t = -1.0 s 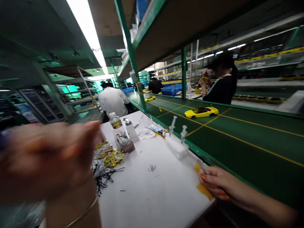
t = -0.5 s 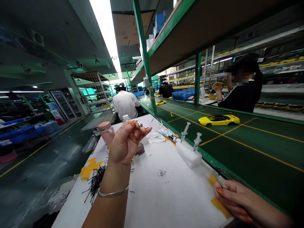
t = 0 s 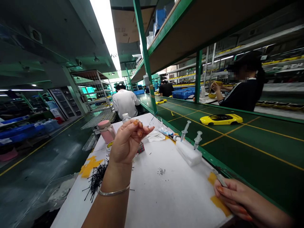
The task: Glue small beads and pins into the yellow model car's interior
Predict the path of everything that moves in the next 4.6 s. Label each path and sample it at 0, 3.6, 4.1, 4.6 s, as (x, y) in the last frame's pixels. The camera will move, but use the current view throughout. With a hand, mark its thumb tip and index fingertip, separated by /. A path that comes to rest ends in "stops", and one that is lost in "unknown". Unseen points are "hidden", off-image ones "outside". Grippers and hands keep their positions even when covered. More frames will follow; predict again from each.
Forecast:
left hand: (141, 121)/(140, 128) (144, 118)/(144, 132) (150, 121)/(149, 135) (161, 125)/(160, 141)

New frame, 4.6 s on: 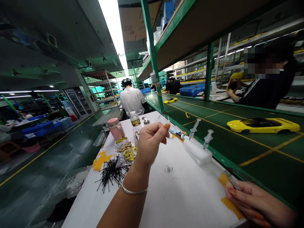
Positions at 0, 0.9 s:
left hand: (169, 123)/(168, 138) (256, 202)/(243, 213)

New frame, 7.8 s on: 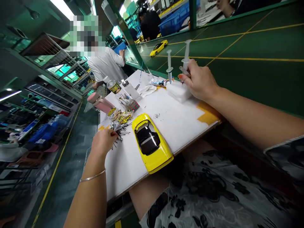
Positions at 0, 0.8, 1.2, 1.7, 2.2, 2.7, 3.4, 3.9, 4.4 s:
glue syringe with purple needle: hidden (172, 107) (189, 96) (189, 108) (187, 115) (178, 125) (144, 149) (146, 148) (153, 139)
metal tweezers: hidden (184, 105) (190, 111) (192, 106) (194, 111) (184, 118) (149, 137) (150, 136) (158, 126)
thin black pin: hidden hidden (123, 136) hidden hidden hidden (123, 129) (118, 133) (118, 132)
left hand: (115, 136)/(116, 136) (114, 132)/(116, 132) (119, 133)/(119, 127) (148, 147)/(137, 136) (145, 147)/(150, 134) (139, 149)/(149, 130) (127, 130)/(116, 118) (120, 128)/(122, 128) (121, 129)/(122, 128)

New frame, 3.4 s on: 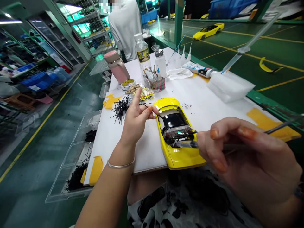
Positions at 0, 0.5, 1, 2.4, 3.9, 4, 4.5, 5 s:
glue syringe with purple needle: (226, 146) (218, 144) (235, 135) (253, 127) (242, 111) (243, 111) (243, 112) outside
metal tweezers: (271, 131) (257, 131) (276, 118) (300, 103) (266, 106) (266, 106) (266, 107) hidden
left hand: (154, 108)/(140, 89) (150, 102)/(151, 103) (150, 104)/(151, 103) (150, 105)/(151, 105) (149, 106)/(148, 106) stops
right hand: (243, 123)/(217, 138) (233, 123)/(209, 134) (249, 111)/(226, 121) (259, 102)/(231, 123) (269, 92)/(257, 106) (270, 92)/(256, 106) (267, 95)/(255, 108) unknown

